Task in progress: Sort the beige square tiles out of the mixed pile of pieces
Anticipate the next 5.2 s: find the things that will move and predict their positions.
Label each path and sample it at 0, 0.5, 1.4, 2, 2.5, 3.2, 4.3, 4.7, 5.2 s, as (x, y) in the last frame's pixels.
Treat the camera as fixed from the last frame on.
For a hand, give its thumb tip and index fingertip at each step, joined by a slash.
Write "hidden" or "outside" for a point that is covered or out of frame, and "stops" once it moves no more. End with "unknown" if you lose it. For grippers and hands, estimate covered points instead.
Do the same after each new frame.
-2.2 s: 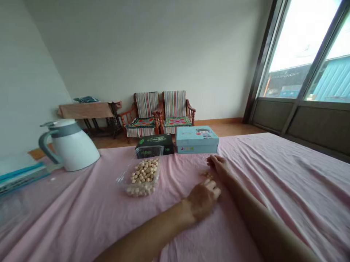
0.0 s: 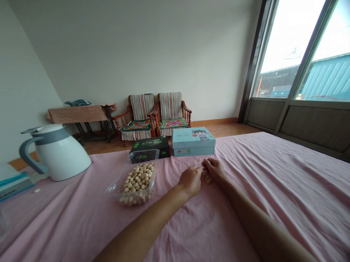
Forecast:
loose pistachio: hidden hidden hidden hidden hidden (198, 186) (194, 185) (183, 184) hidden
left hand: (200, 178)/(203, 178) (197, 176)/(198, 177) (114, 186)/(117, 177) stops
right hand: (203, 158)/(202, 165) (204, 159)/(203, 166) (203, 173)/(199, 172) (174, 162)/(172, 163) (207, 179)/(207, 178) (181, 168)/(178, 169) (196, 182)/(196, 181) (186, 184)/(182, 183) (202, 196)/(200, 194)

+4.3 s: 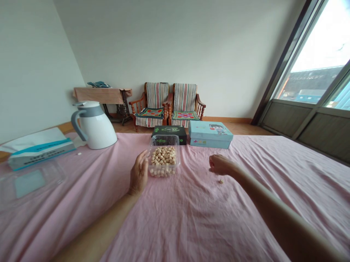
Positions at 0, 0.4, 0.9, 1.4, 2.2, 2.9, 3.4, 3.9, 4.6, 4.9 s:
clear plastic tub of pistachios: (164, 158) (164, 158) (164, 158) (164, 158) (169, 166) (174, 165) stops
clear plastic lid with colorful label: (30, 183) (30, 183) (30, 183) (30, 183) (30, 183) (27, 183) (102, 155) (169, 130) (173, 150) (173, 151)
loose pistachio: (211, 170) (201, 167) hidden hidden hidden hidden hidden hidden hidden hidden
loose pistachio: (220, 181) (220, 181) (214, 181) (185, 148) hidden hidden hidden hidden hidden hidden
left hand: (146, 158)/(147, 151) (146, 159)/(148, 151) (146, 158)/(147, 151) (148, 160)/(147, 152) (139, 156)/(142, 152) (30, 203)/(37, 202) unknown
right hand: (211, 168)/(212, 167) (203, 168)/(200, 167) (216, 180)/(215, 178) (189, 153)/(188, 150) (178, 171)/(179, 174) (194, 166)/(192, 162) (202, 165)/(196, 161) (193, 133)/(203, 122) (197, 148)/(197, 150) (197, 150)/(199, 157)

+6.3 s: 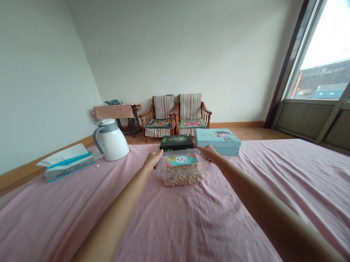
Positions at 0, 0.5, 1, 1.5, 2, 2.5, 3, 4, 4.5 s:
left hand: (163, 150)/(163, 157) (167, 149)/(165, 155) (166, 150)/(164, 157) (165, 162)/(162, 164) (165, 164)/(163, 166) (160, 161)/(159, 169) (157, 171)/(163, 162) (163, 166)/(160, 161) (164, 166)/(163, 168)
right hand: (196, 147)/(201, 154) (197, 148)/(200, 154) (198, 149)/(201, 157) (208, 163)/(211, 171) (208, 167)/(211, 173) (211, 169)/(211, 174) (211, 173)/(211, 175) (209, 178)/(208, 177) (210, 178)/(209, 176)

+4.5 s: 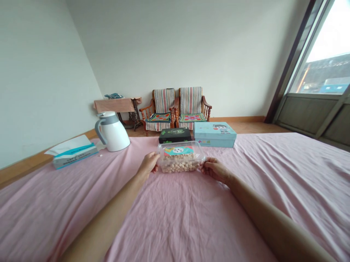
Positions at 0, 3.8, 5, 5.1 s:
clear plastic tub of pistachios: (180, 162) (143, 144) stops
clear plastic lid with colorful label: (179, 151) (141, 136) stops
light blue cartoon shoebox: (214, 134) (219, 149) (206, 163) (206, 163)
left hand: (161, 155)/(161, 157) (200, 163)/(192, 146) (178, 129)/(175, 125) (178, 131)/(177, 131)
right hand: (203, 166)/(203, 165) (243, 148)/(238, 153) (223, 130)/(226, 132) (220, 131)/(222, 136)

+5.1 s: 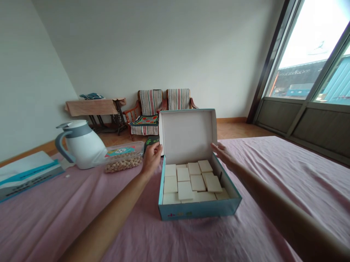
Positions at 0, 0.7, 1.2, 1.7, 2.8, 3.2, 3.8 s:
light blue cartoon shoebox: (197, 182) (197, 183) (197, 183) (197, 184) (210, 145) (211, 145) (209, 151)
pile of beige square tiles: (193, 182) (193, 182) (193, 182) (193, 183) (208, 155) (214, 157) (209, 160)
left hand: (165, 146)/(164, 145) (170, 156)/(170, 157) (170, 157)/(170, 156) (172, 161)/(172, 159) (186, 146)/(189, 134) (202, 150)/(199, 136) (226, 169)/(216, 147)
right hand: (211, 144)/(212, 147) (208, 150)/(211, 154) (214, 164)/(215, 160) (208, 151)/(209, 156) (233, 125)/(234, 134) (234, 125)/(236, 136) (239, 133)/(239, 146)

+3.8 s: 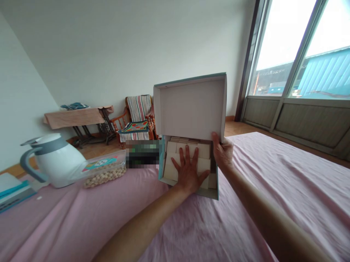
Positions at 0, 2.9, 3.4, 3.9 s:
light blue cartoon shoebox: (190, 154) (161, 167) (139, 185) (173, 154)
pile of beige square tiles: (189, 164) (178, 206) (161, 213) (170, 193)
left hand: (208, 171)/(197, 149) (196, 169)/(198, 162) (173, 186)/(172, 177) (135, 184)/(137, 178)
right hand: (214, 134)/(216, 147) (165, 181)/(161, 171) (140, 200)/(132, 194) (188, 154)/(186, 150)

